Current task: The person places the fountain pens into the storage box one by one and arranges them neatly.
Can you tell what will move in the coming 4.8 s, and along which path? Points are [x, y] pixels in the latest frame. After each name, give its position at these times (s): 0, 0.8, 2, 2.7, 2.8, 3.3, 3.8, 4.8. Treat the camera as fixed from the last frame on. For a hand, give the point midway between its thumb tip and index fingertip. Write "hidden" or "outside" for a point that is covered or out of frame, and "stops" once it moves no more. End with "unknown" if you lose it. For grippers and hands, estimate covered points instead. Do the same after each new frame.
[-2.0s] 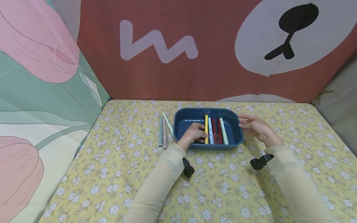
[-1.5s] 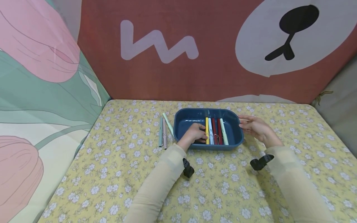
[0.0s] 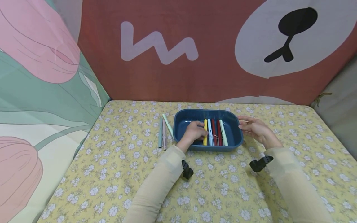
left hand: [209, 129] [207, 115] [169, 112] [161, 121] [160, 123] [159, 128] [162, 131] [162, 131]

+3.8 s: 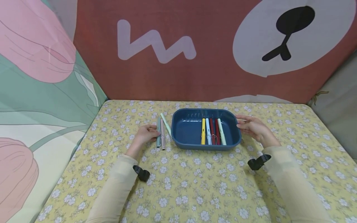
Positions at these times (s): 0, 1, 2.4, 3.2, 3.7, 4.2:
gray-green fountain pen: [158, 133] [158, 133] [156, 123] [162, 119] [168, 115] [176, 116]
left hand: [160, 130] [160, 130] [157, 122] [163, 117] [170, 115] [178, 115]

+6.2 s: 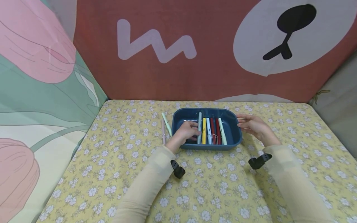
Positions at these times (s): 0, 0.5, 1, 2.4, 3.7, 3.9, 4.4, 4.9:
left hand: [202, 129] [201, 130] [203, 132] [202, 133] [201, 117] [198, 114] [183, 107] [169, 112]

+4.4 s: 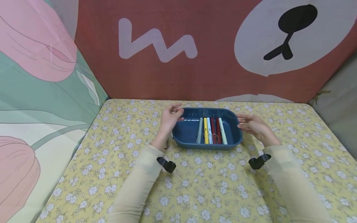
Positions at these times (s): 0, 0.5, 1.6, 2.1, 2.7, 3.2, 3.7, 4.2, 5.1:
pink fountain pen: [164, 133] [164, 133] [164, 133] [164, 133] [165, 134] [164, 133] [163, 133] [162, 130] [161, 117]
left hand: [184, 107] [169, 111] [164, 126] [165, 129] [166, 131] [166, 131] [165, 130] [163, 128] [162, 115]

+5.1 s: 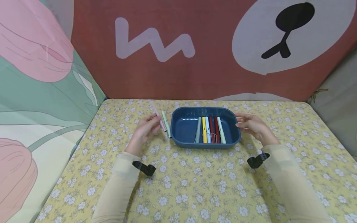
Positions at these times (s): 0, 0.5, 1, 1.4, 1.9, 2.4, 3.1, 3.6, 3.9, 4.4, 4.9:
pink fountain pen: [160, 116] [165, 112] [176, 112] [183, 115] [190, 117] [194, 120] [196, 122] [195, 124] [195, 126] stops
left hand: [160, 115] [167, 111] [179, 111] [185, 114] [193, 117] [197, 119] [199, 123] [198, 125] [197, 126] [197, 127] [196, 130]

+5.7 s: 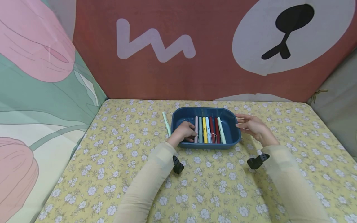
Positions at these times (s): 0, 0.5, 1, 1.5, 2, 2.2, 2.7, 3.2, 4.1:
left hand: [198, 131] [198, 130] [197, 129] [197, 125] [197, 115] [193, 111] [180, 105] [169, 107] [165, 116]

